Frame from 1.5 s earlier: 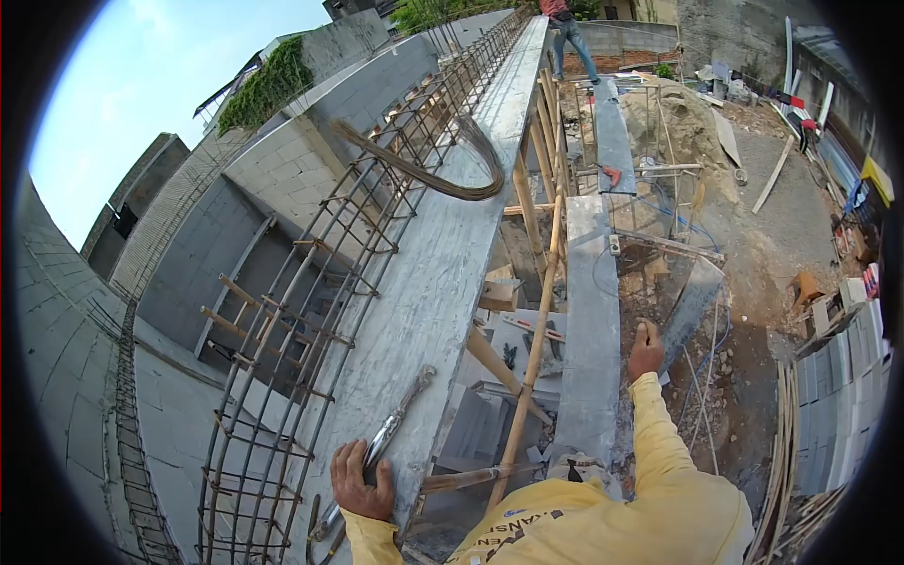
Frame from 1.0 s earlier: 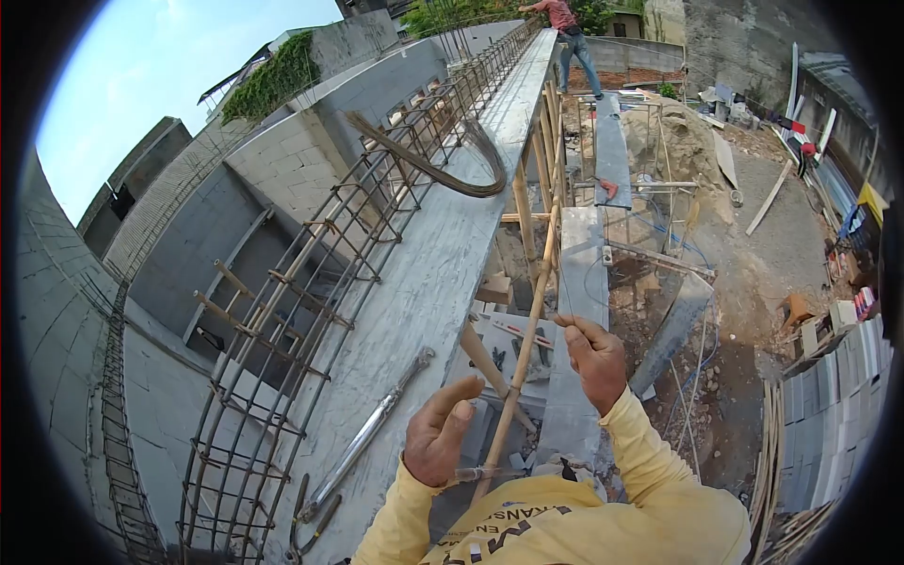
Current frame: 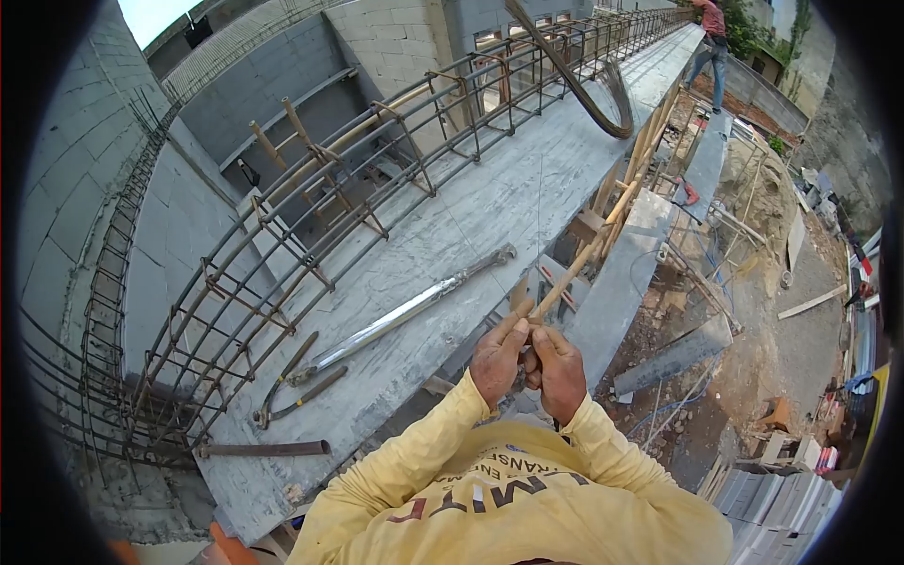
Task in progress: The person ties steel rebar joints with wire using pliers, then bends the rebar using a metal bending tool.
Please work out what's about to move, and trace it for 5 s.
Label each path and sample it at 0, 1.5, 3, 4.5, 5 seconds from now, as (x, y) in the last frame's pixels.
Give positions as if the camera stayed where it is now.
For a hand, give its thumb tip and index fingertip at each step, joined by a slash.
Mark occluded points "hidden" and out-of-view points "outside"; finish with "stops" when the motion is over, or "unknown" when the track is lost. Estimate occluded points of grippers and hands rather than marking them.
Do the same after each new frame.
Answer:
thin steel tie wire: (540, 254) (486, 258) (498, 385) (526, 392) (515, 289)
left hand: (518, 323)/(532, 316) (490, 312)/(514, 318) (496, 372)/(505, 389) (481, 409)/(485, 423) (457, 365)/(473, 372)
right hand: (540, 333)/(520, 335) (512, 359)/(490, 371) (502, 430)/(510, 422) (566, 388)/(567, 383) (604, 307)/(593, 288)

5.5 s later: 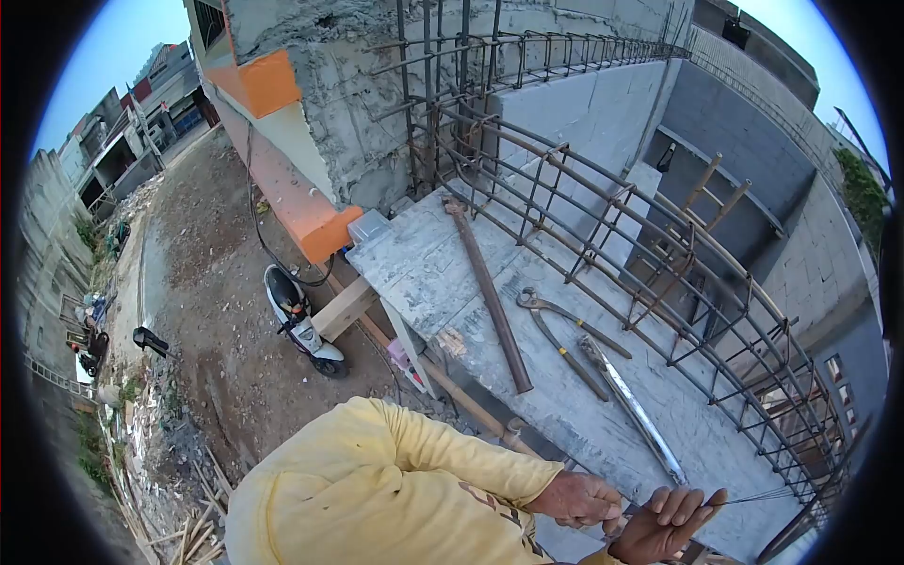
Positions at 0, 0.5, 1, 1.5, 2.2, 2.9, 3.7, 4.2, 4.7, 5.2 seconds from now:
thin steel tie wire: (723, 501) (669, 515) (680, 500) (636, 420) (560, 366) (478, 281) (448, 276) (419, 184) (410, 174) (415, 172)
left hand: (618, 514)/(601, 532) (564, 536)/(572, 537) (585, 517)/(590, 518) (546, 446)/(541, 460) (477, 401)/(474, 419) (450, 263)/(478, 241) (412, 227)/(429, 225) (403, 151)/(407, 156) (405, 142)/(413, 142) (411, 139)/(420, 138)
right hand: (706, 503)/(715, 478) (763, 486)/(775, 456) (801, 452)/(814, 412) (789, 337)/(790, 283) (695, 287)/(685, 243) (495, 286)/(478, 296) (474, 307)/(464, 298) (412, 199)/(412, 194) (402, 174)/(403, 172) (409, 171)/(409, 168)

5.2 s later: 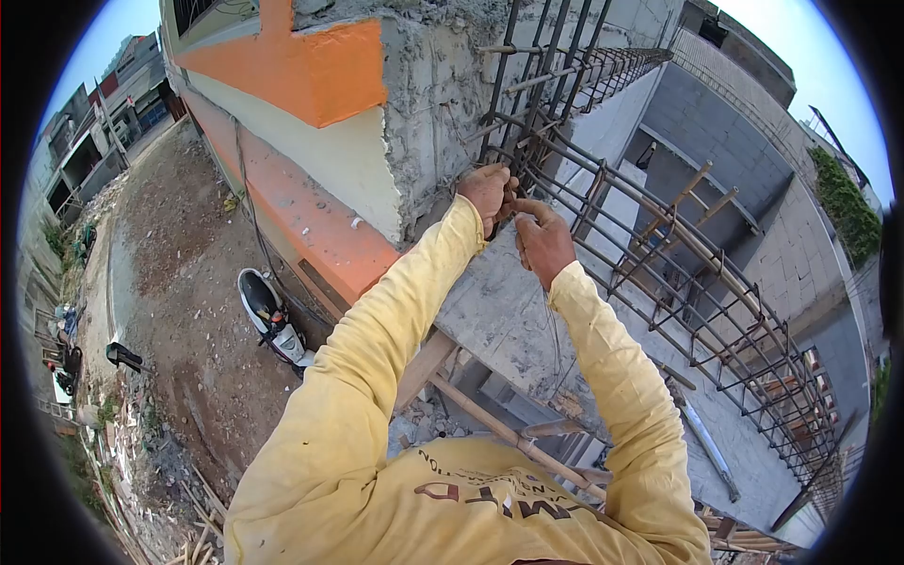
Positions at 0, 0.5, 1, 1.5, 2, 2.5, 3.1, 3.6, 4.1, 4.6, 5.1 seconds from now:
thin steel tie wire: (514, 215) (534, 289) (504, 283) (484, 269) (504, 141) (508, 138) (505, 148) (503, 169) (490, 172) (502, 166) (521, 176)
left hand: (504, 170)/(511, 170) (503, 169)/(498, 163) (507, 120)/(516, 108) (484, 126)/(481, 123) (518, 106)/(510, 104) (509, 122)/(507, 119) (510, 124)/(507, 120) (511, 132)/(483, 111) (498, 147)/(474, 126) (476, 148)/(480, 132) (498, 130)/(475, 122)
right hand: (520, 218)/(511, 211) (515, 189)/(513, 179) (510, 171)/(512, 158) (506, 165)/(508, 151) (504, 152)/(500, 149) (509, 154)/(505, 145) (512, 170)/(504, 155) (514, 191)/(505, 179) (514, 195)/(498, 186) (528, 188)/(512, 181) (554, 195)/(536, 189)

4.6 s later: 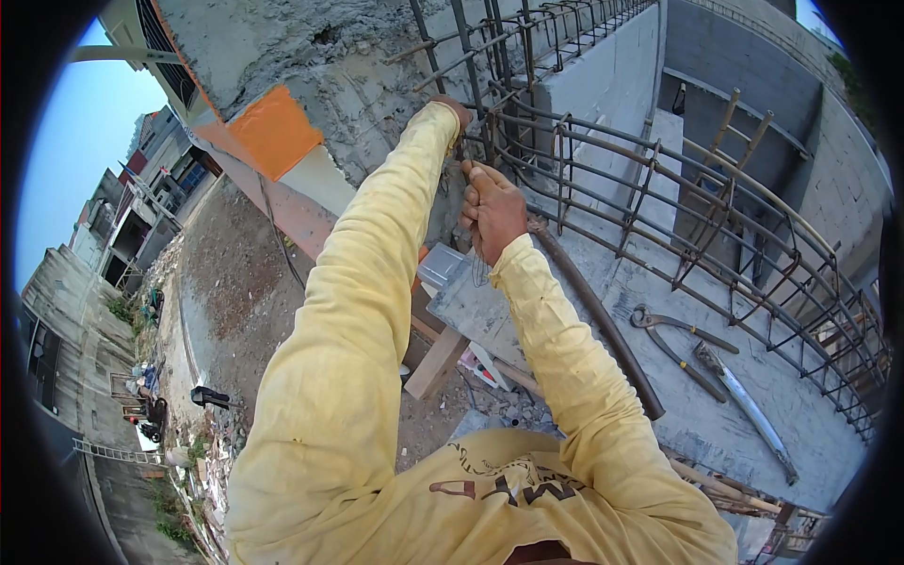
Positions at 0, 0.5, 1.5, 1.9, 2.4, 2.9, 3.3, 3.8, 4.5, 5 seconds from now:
thin steel tie wire: (468, 153) (491, 156) (495, 153) (495, 153) (479, 165) (486, 189) (469, 156) (478, 147) stops
pincer pliers with yellow-trimmed handles: (677, 340) (677, 340) (677, 340) (677, 340) (677, 340) (677, 340) (671, 335) (660, 306) (503, 305) (482, 233)
left hand: (450, 142)/(452, 125) (467, 117)/(447, 117) (465, 134)/(460, 134) (466, 124)/(472, 131) (452, 134)/(466, 132) (460, 129)/(475, 131) (469, 127)/(473, 138) (472, 133)/(480, 143) (466, 138)/(472, 148) (468, 150)/(463, 136)
right hand: (476, 170)/(463, 167) (507, 168)/(492, 167) (514, 163)/(509, 156) (523, 176)/(518, 165) (493, 199)/(487, 181) (512, 238)/(506, 217) (662, 345)/(670, 314) (657, 298)/(667, 284) (499, 246)/(505, 245) (491, 227)/(494, 212)

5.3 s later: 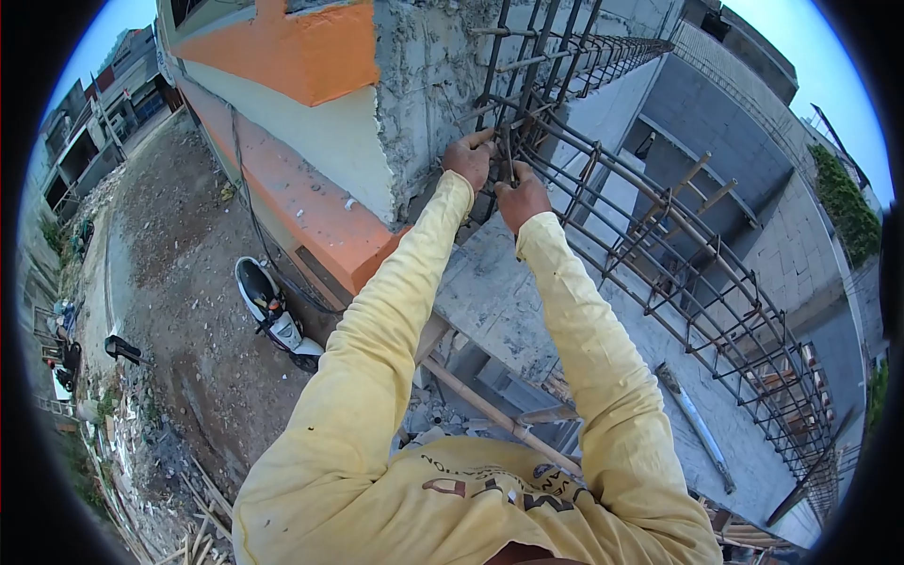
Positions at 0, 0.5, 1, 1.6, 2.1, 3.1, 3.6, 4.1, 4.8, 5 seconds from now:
pincer pliers with yellow-trimmed handles: (510, 169) (508, 154) (510, 189) (522, 179) (506, 149) (530, 166) (533, 166) (535, 166) (521, 176) (519, 180)
left hand: (490, 144)/(490, 132) (492, 146)/(492, 134) (516, 154)/(512, 167) (517, 173)/(488, 179) (502, 183)/(492, 176) (522, 161)/(506, 174) (524, 154)/(514, 162) (523, 148)/(520, 161) (519, 158)/(517, 169) (515, 162)/(516, 174)
right hand: (501, 184)/(512, 167) (511, 182)/(521, 163) (498, 175)/(490, 178) (487, 194)/(485, 213) (472, 209)/(480, 203) (497, 185)/(484, 208) (505, 180)/(489, 205) (484, 192)/(490, 207) (483, 217)/(511, 198) (485, 213)/(516, 198)

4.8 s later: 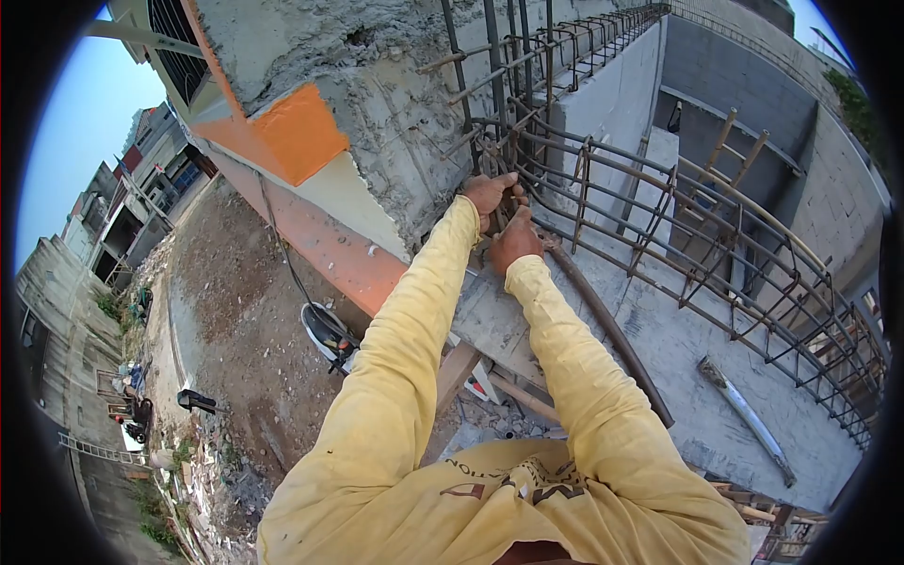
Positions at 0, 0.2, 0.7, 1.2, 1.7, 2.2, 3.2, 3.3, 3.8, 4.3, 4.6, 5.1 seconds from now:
pincer pliers with yellow-trimmed handles: (501, 198) (500, 201) (500, 196) (495, 173) (488, 202) (485, 168) (482, 170) (482, 171) (481, 209) (491, 196) (503, 195) (501, 205)
left hand: (516, 173)/(517, 184) (514, 178)/(518, 189) (512, 183)/(514, 195) (500, 199)/(493, 199) (500, 172)/(498, 193) (494, 172)/(491, 187) (489, 190)/(481, 184) (495, 198)/(479, 190) (510, 176)/(482, 189) (510, 165)/(500, 170) (514, 165)/(507, 171) (511, 164)/(513, 176)
right hand: (496, 239)/(520, 213) (495, 235)/(524, 213) (497, 236)/(521, 217) (474, 235)/(470, 230) (486, 210)/(475, 232) (469, 233)/(503, 220) (450, 240)/(458, 226) (450, 241)/(456, 228) (478, 214)/(468, 232) (499, 221)/(494, 224) (499, 224)/(497, 222) (487, 228)/(492, 233)

